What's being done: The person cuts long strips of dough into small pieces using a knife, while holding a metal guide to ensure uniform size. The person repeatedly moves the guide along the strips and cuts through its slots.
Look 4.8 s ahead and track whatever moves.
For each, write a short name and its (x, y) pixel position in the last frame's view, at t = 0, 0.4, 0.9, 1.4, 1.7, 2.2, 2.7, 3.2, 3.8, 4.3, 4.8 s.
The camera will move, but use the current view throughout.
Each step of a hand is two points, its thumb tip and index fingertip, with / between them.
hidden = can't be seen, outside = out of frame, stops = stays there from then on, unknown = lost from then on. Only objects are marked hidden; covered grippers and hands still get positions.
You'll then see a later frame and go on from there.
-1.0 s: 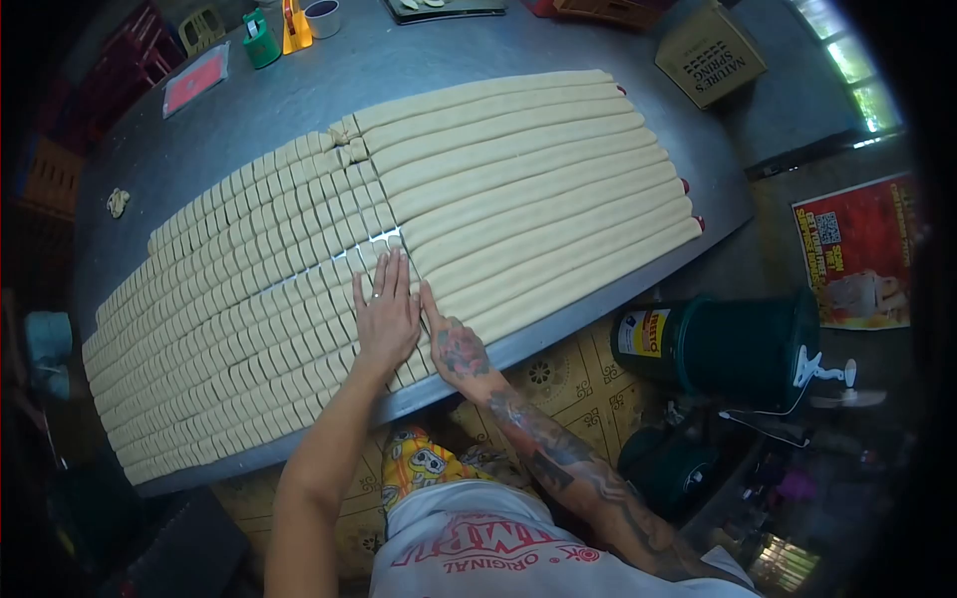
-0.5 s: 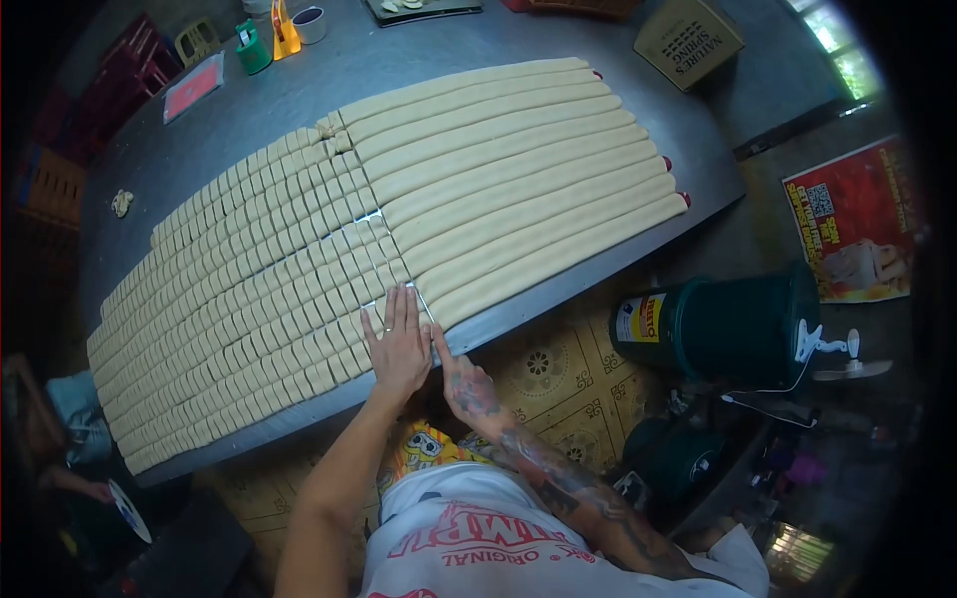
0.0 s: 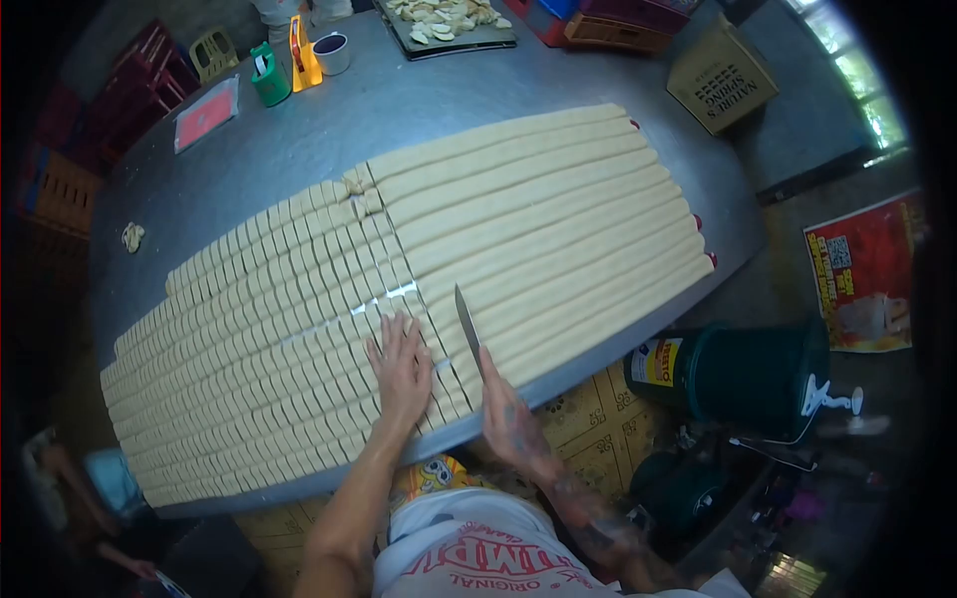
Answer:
kitchen knife: (476, 342) (391, 167) (377, 153) (406, 226) (410, 239) (446, 321) (475, 385) (514, 389) (401, 162) (387, 142) (426, 239)
left hand: (426, 351)/(416, 318) (373, 185)/(364, 162) (376, 187)/(371, 163) (371, 190)/(365, 166) (408, 262)/(400, 227) (442, 340)/(431, 302) (469, 394)/(455, 358) (457, 376)/(444, 340) (388, 184)/(375, 159) (388, 182)/(383, 161) (412, 239)/(402, 208)
right hand: (480, 400)/(483, 355) (407, 225)/(402, 173) (383, 201)/(387, 155) (422, 278)/(415, 226) (429, 295)/(423, 243) (466, 375)/(459, 326) (491, 433)/(486, 395) (525, 440)/(529, 390) (417, 214)/(413, 164) (392, 187)/(397, 145) (442, 293)/(437, 241)

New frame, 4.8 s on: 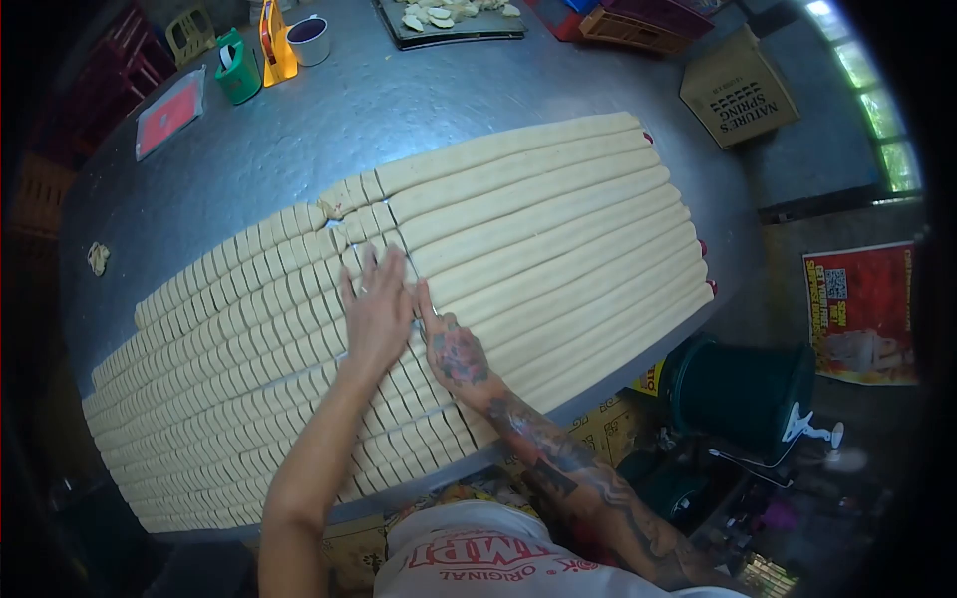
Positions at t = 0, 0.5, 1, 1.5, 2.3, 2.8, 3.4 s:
kitchen knife: (417, 280) (459, 373) (486, 429) (527, 490) (399, 174) (386, 152) (434, 272)
left hand: (400, 280)/(389, 242) (434, 358)/(422, 318) (460, 409)/(445, 374) (478, 439)/(467, 406) (385, 198)/(370, 168) (389, 202)/(383, 172) (429, 300)/(418, 258)
right hand: (434, 340)/(430, 283) (475, 425)/(469, 378) (497, 471)/(494, 435) (534, 527)/(536, 490) (413, 240)/(415, 179) (392, 209)/(398, 155) (448, 334)/(448, 278)

